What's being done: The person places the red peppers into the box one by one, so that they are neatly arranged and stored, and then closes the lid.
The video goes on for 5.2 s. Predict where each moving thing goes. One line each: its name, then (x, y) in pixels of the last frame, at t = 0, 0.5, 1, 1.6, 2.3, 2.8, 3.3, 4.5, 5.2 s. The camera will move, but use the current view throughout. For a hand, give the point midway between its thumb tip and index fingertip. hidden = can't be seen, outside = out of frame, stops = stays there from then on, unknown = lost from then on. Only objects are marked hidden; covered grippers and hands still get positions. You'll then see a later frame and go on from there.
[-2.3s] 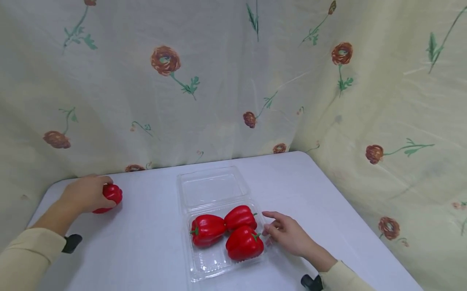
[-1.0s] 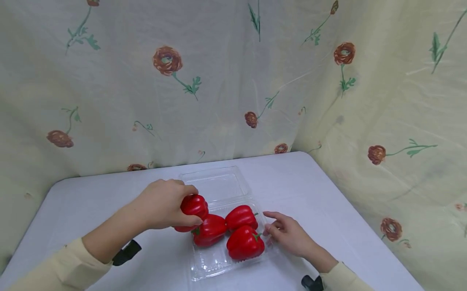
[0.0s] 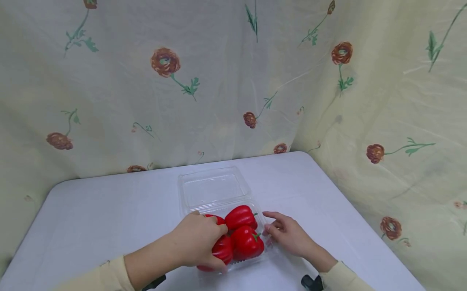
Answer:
left hand: (230, 247) (229, 250) (231, 257) (236, 250) (229, 229) (204, 199) (188, 181) (189, 174) (187, 160)

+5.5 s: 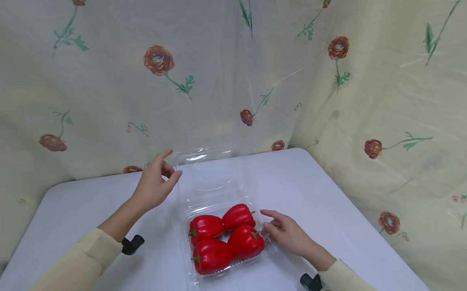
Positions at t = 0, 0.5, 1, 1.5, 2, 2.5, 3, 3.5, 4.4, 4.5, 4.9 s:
clear plastic box with hinged lid: (218, 212) (222, 216) (221, 214) (223, 219) (226, 234) stops
left hand: (186, 160) (193, 169) (190, 169) (190, 179) (193, 217) (196, 254) (197, 261) (196, 253) (200, 259) (201, 259) (204, 265)

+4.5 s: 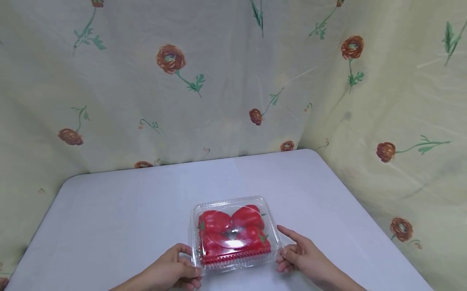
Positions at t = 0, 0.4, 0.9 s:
left hand: (207, 255) (210, 261) (210, 267)

